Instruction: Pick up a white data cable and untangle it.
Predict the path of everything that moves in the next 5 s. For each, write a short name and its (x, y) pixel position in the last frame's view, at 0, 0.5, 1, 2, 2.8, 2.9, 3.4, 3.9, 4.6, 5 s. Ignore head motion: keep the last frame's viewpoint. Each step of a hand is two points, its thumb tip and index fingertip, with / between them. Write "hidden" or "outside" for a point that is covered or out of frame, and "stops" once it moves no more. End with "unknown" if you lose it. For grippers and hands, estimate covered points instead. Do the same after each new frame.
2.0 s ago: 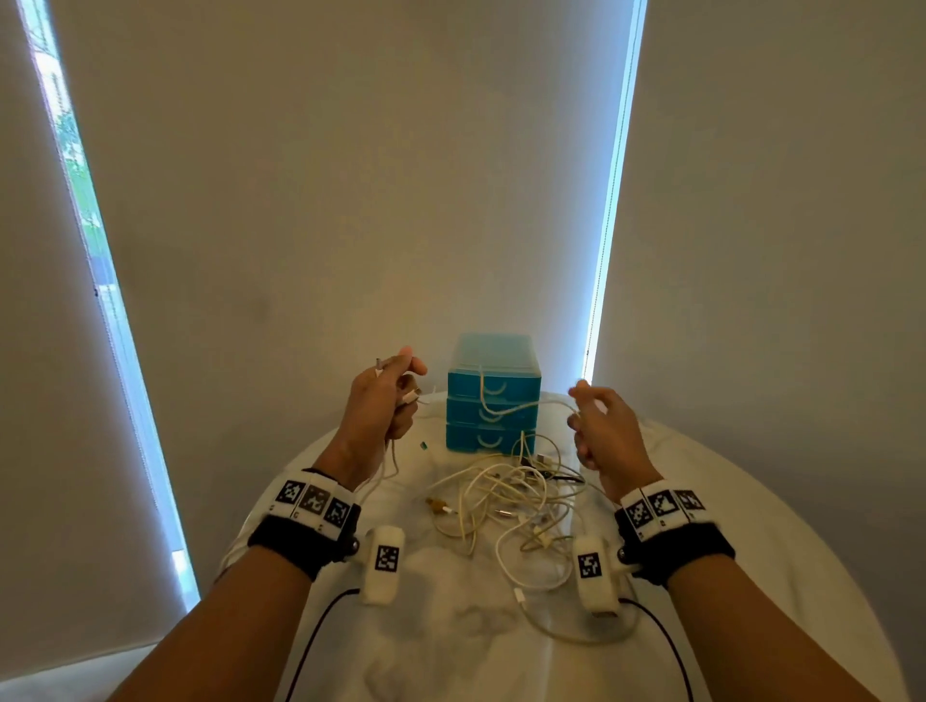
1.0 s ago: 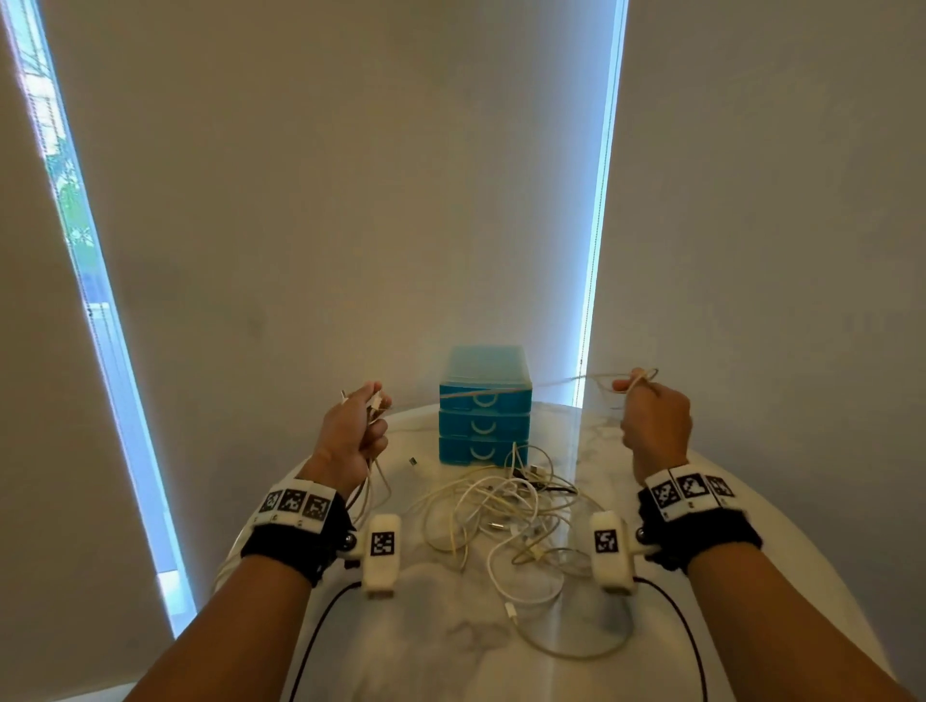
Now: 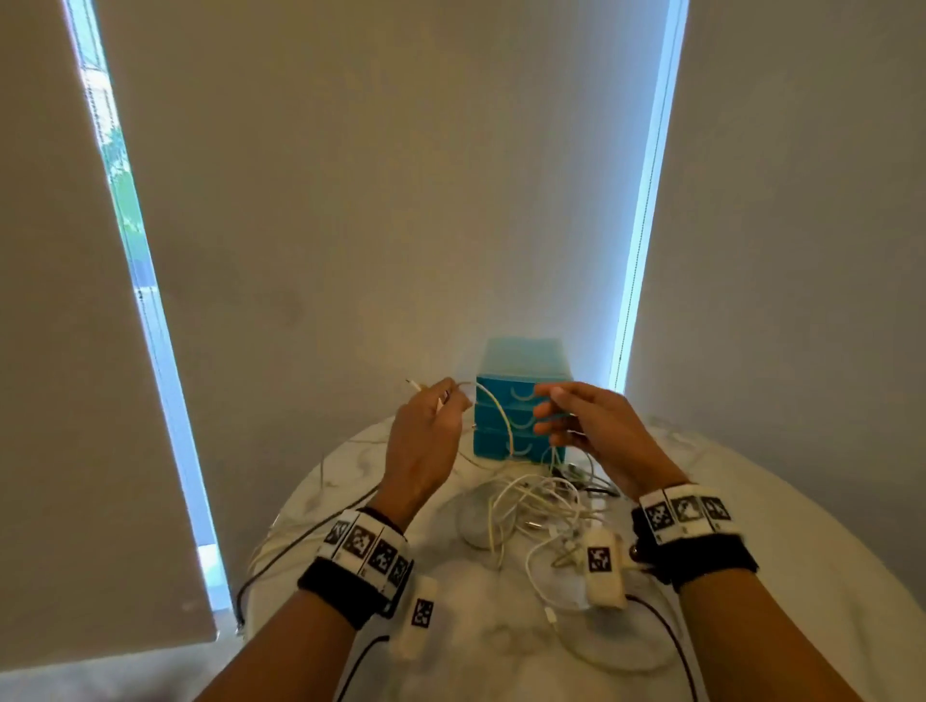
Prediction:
bunch of white and black data cables: (434, 397) (444, 401) (454, 404) (505, 452) (444, 400) (453, 384) (494, 432) (509, 432) (514, 440) (511, 450)
left hand: (457, 392)/(456, 421) (473, 395)/(468, 424) (480, 375)/(474, 402) (539, 407)/(521, 465) (440, 309)/(469, 356) (444, 323)/(473, 384) (467, 355)/(488, 418) (488, 367)/(490, 433) (503, 383)/(527, 429) (501, 376)/(527, 428)
right hand: (554, 389)/(535, 390) (539, 426)/(529, 431) (520, 437)/(519, 432) (543, 422)/(529, 408) (460, 403)/(467, 384) (463, 403)/(477, 383) (489, 442)/(514, 421) (518, 444)/(530, 424) (500, 449)/(528, 431) (520, 426)/(505, 443)

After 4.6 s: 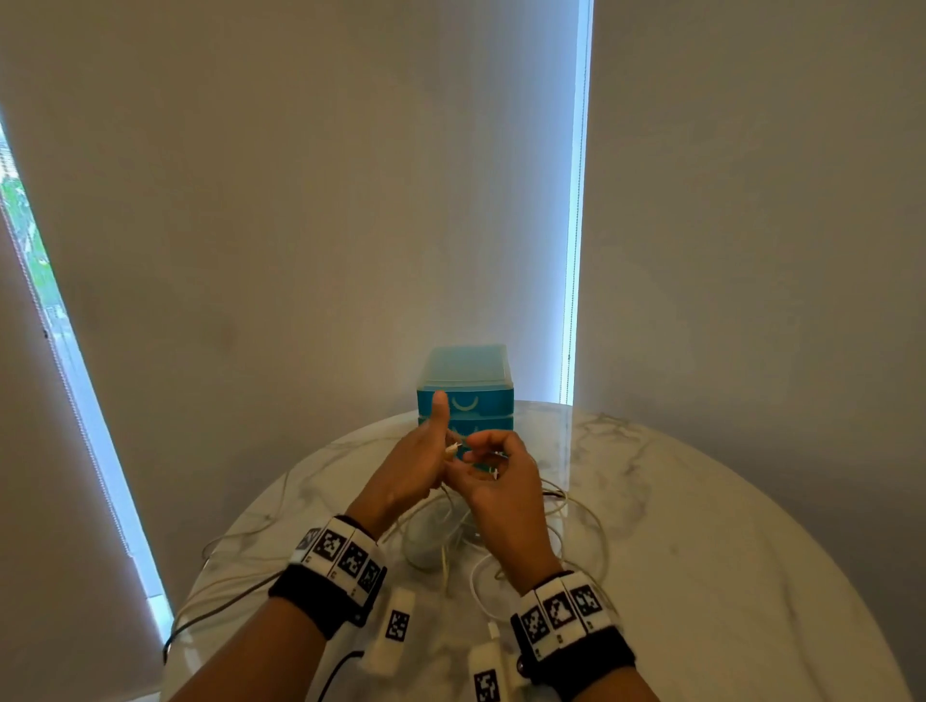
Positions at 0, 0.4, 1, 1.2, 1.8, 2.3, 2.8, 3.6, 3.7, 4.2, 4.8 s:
bunch of white and black data cables: (460, 452) (456, 463) (464, 469) (445, 465) (408, 414) (393, 368) (414, 460) (329, 404) (324, 412) (386, 438) (414, 449)
white data cable: hidden hidden hidden hidden hidden hidden hidden hidden hidden (478, 452) (436, 529)
tangle of white cables: (460, 538) (460, 538) (460, 538) (460, 538) (460, 538) (460, 538) (460, 538) (460, 538) (460, 538) (428, 521) (456, 549)
left hand: (444, 394)/(475, 439) (436, 388)/(475, 438) (446, 411)/(472, 473) (433, 419)/(458, 441) (372, 371)/(412, 400) (266, 354)/(246, 386) (397, 402)/(421, 455) (315, 371)/(338, 410) (306, 387)/(337, 422) (374, 428)/(401, 449) (431, 432)/(432, 474)
right hand: (444, 463)/(473, 441) (462, 437)/(451, 456) (500, 428)/(493, 445) (460, 417)/(458, 439) (415, 381)/(423, 407) (461, 336)/(460, 364) (417, 433)/(429, 471) (370, 510)/(385, 489) (374, 522)/(386, 498) (500, 439)/(493, 437) (445, 488)/(436, 502)

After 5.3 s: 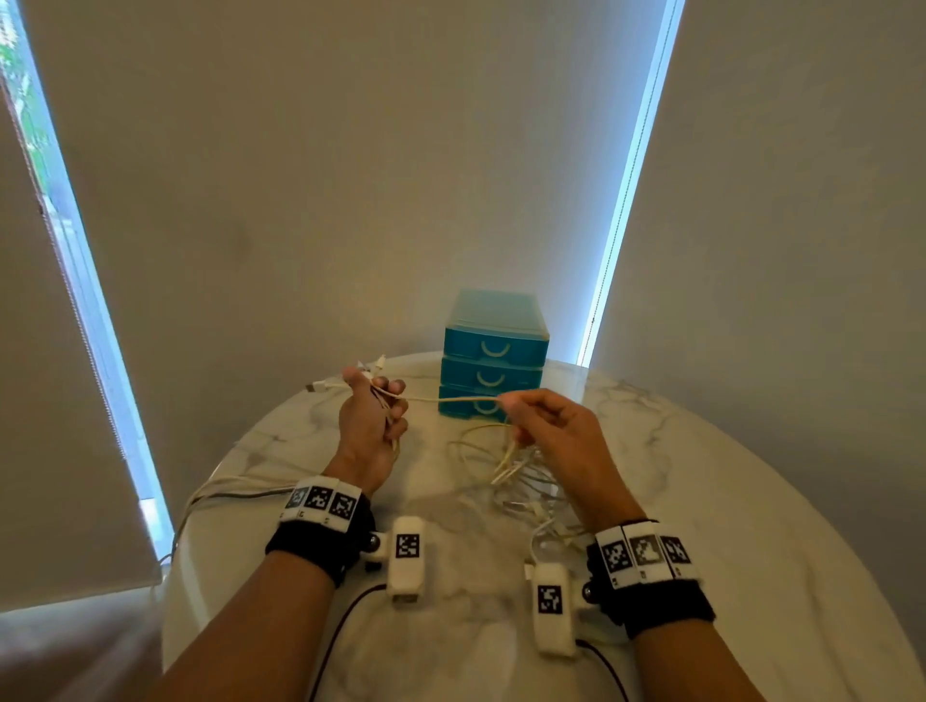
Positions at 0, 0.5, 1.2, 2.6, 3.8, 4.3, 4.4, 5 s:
bunch of white and black data cables: (376, 391) (433, 387) (398, 365) (444, 400) (363, 363) (411, 366) (426, 371) (429, 384)
white data cable: (456, 400) (480, 432) (503, 347) (512, 408) (488, 358) (527, 306) (558, 268) (535, 374)
tangle of white cables: (518, 478) (513, 488) (521, 463) (525, 489) (522, 470) (535, 451) (534, 440) (520, 442)
left hand: (351, 365)/(384, 384) (471, 381)/(466, 402) (439, 352)/(436, 367) (481, 389)/(460, 435) (397, 337)/(415, 346) (464, 364)/(460, 376) (482, 386)/(471, 390) (476, 418)/(463, 406)
right hand: (511, 399)/(506, 403) (505, 404)/(506, 405) (544, 390)/(542, 388) (491, 399)/(486, 412) (510, 408)/(507, 400) (547, 380)/(545, 366) (563, 357)/(569, 350) (601, 368)/(584, 366)

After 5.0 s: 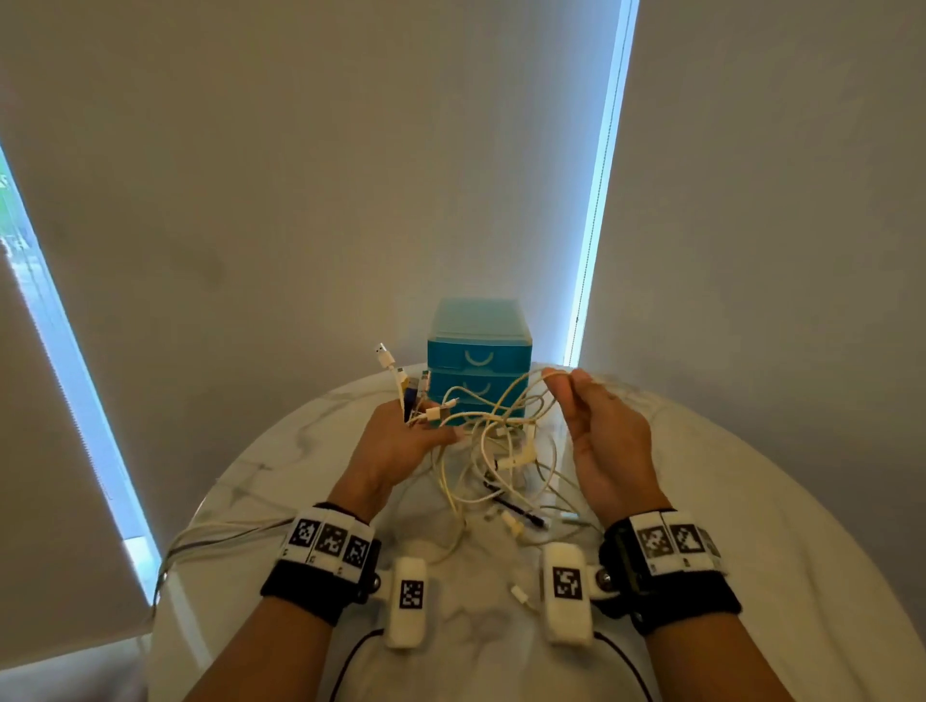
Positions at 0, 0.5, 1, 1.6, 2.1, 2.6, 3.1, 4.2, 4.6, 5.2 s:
bunch of white and black data cables: (412, 400) (427, 389) (387, 382) (404, 403) (392, 385) (417, 368) (413, 376) (296, 325) (436, 389) (438, 391)
white data cable: (518, 382) (508, 370) (506, 357) (523, 378) (577, 376) (495, 357) (564, 409) hidden hidden hidden
tangle of white cables: (503, 456) (493, 476) (477, 480) (492, 462) (562, 447) (508, 453) (536, 486) (524, 509) stops
left hand: (463, 431)/(449, 419) (492, 426)/(466, 384) (461, 391)/(433, 362) (461, 434)/(442, 421) (453, 402)/(434, 397) (490, 396)/(468, 364) (462, 421)/(447, 402) (348, 325)/(343, 348) (452, 423)/(450, 410) (450, 410)/(443, 408)
right hand: (583, 371)/(566, 370) (536, 369)/(521, 369) (476, 425)/(478, 404) (547, 362)/(551, 352) (594, 315)/(583, 314) (524, 300)/(514, 303) (555, 345)/(536, 357) (409, 277)/(374, 274) (506, 345)/(500, 334) (476, 382)/(484, 370)

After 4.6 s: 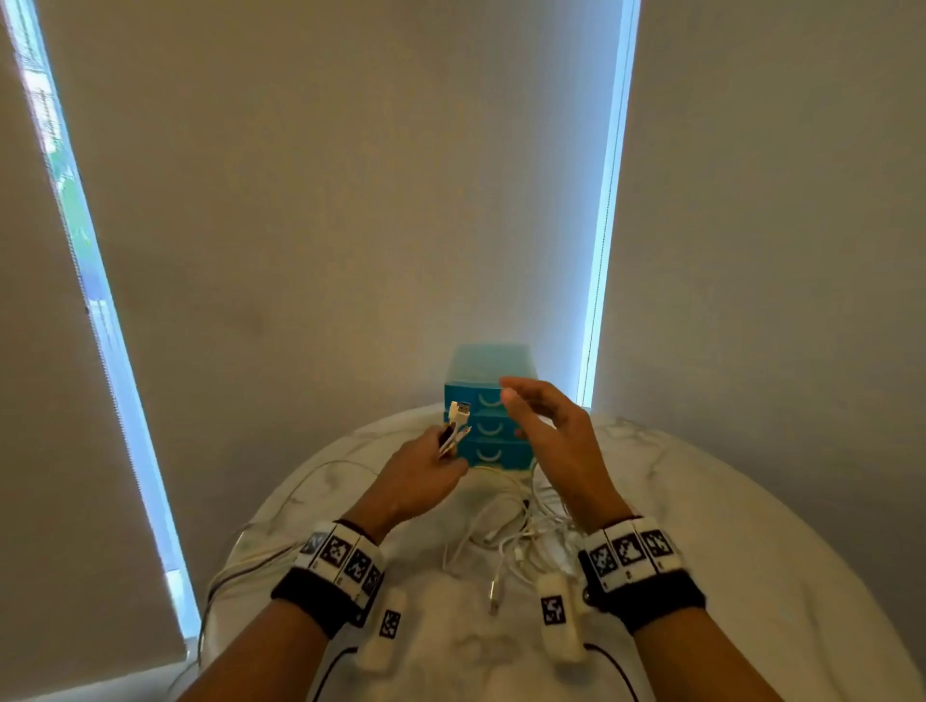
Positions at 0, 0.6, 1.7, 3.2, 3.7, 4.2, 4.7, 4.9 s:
bunch of white and black data cables: (451, 431) (453, 433) (449, 433) (430, 442) (415, 437) (356, 433) (436, 434) (459, 457)
white data cable: hidden hidden hidden (540, 470) (476, 482) (489, 462) (498, 457) (487, 496)
left hand: (466, 462)/(464, 450) (464, 451)/(458, 448) (482, 443)/(482, 437) (465, 420)/(464, 454) (450, 421)/(455, 443) (365, 402)/(388, 422) (472, 420)/(476, 440) (499, 458)/(500, 484)
right hand: (511, 393)/(506, 383) (485, 426)/(492, 416) (524, 454)/(505, 448) (536, 465)/(515, 457) (474, 503)/(467, 507) (526, 501)/(528, 493) (536, 464)/(542, 466) (524, 468)/(532, 468)

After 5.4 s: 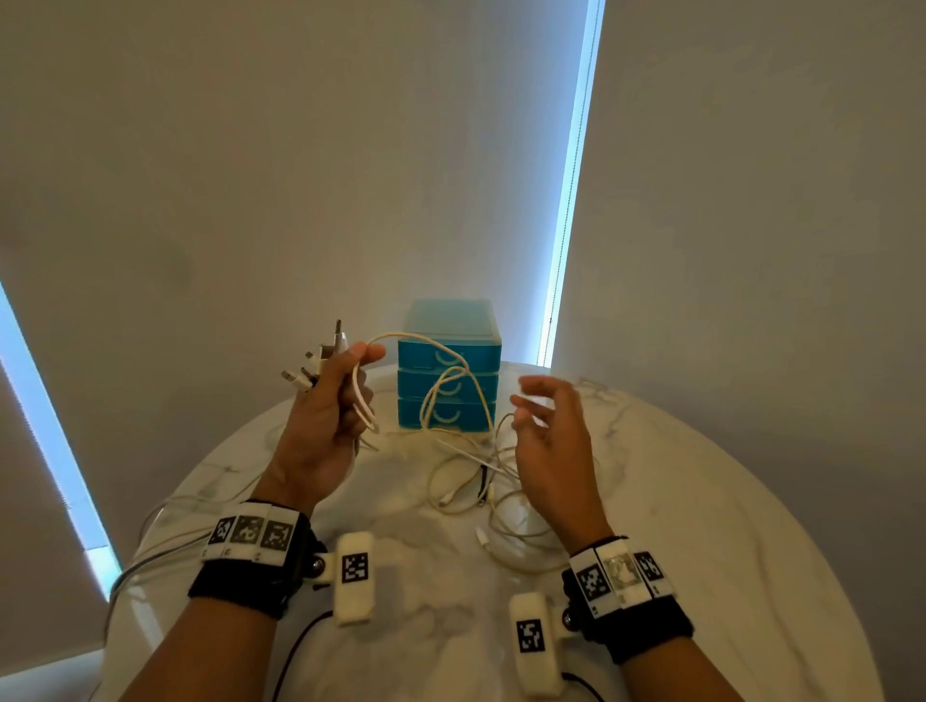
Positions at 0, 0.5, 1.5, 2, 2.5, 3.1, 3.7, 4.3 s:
bunch of white and black data cables: (324, 363) (416, 424) (371, 397) (339, 382) (308, 374) (407, 396) (398, 404) (408, 416)
white data cable: (434, 355) (471, 437) (449, 409) (422, 395) (435, 380) (486, 404) (522, 380) (527, 347)
left hand: (359, 350)/(383, 355) (457, 429)/(465, 465) (411, 373)/(401, 413) (356, 351)/(379, 382) (340, 351)/(357, 351) (466, 422)/(454, 418) (428, 429)/(424, 419) (448, 444)/(447, 432)
right hand: (523, 410)/(519, 386) (512, 407)/(499, 417) (469, 432)/(469, 432) (484, 480)/(477, 479) (514, 404)/(540, 462) (525, 392)/(515, 389) (594, 379)/(563, 364) (565, 374)/(545, 348)

